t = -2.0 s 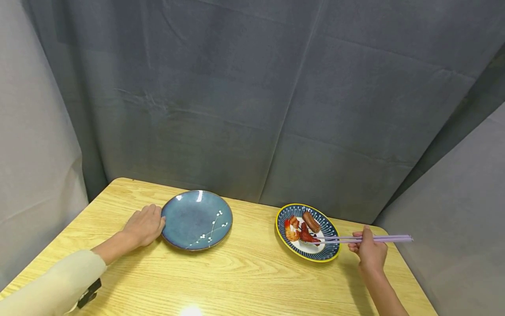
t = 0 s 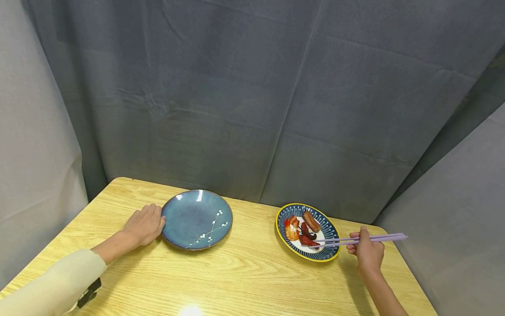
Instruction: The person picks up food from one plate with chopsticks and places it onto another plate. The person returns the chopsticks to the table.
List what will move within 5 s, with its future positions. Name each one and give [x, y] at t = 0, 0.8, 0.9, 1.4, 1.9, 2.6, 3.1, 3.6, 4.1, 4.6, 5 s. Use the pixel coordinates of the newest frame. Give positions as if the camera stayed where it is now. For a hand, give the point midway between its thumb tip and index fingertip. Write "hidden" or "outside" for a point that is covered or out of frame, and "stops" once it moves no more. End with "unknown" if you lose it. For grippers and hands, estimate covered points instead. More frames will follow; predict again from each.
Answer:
pair of purple chopsticks: [360, 241] [362, 239] [362, 239] [365, 238] [367, 238] [369, 239] [369, 239] [342, 244] [310, 258] [290, 279] [275, 289]
right hand: [361, 228] [364, 227] [365, 227] [367, 226] [369, 226] [371, 226] [368, 226] [337, 232] [307, 252] [286, 273] [274, 292]

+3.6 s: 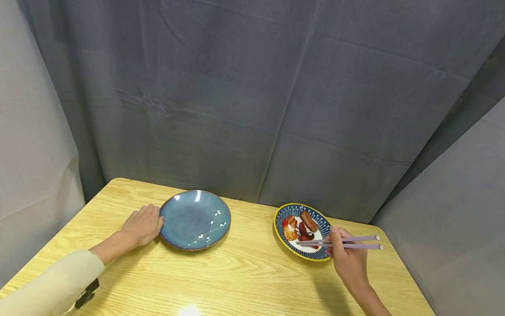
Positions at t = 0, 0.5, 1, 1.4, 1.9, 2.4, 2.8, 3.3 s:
pair of purple chopsticks: [339, 243] [308, 257] [288, 278] [273, 288] [268, 284] [262, 285] stops
right hand: [334, 231] [305, 251] [284, 272] [272, 291] [273, 298] [269, 306] stops

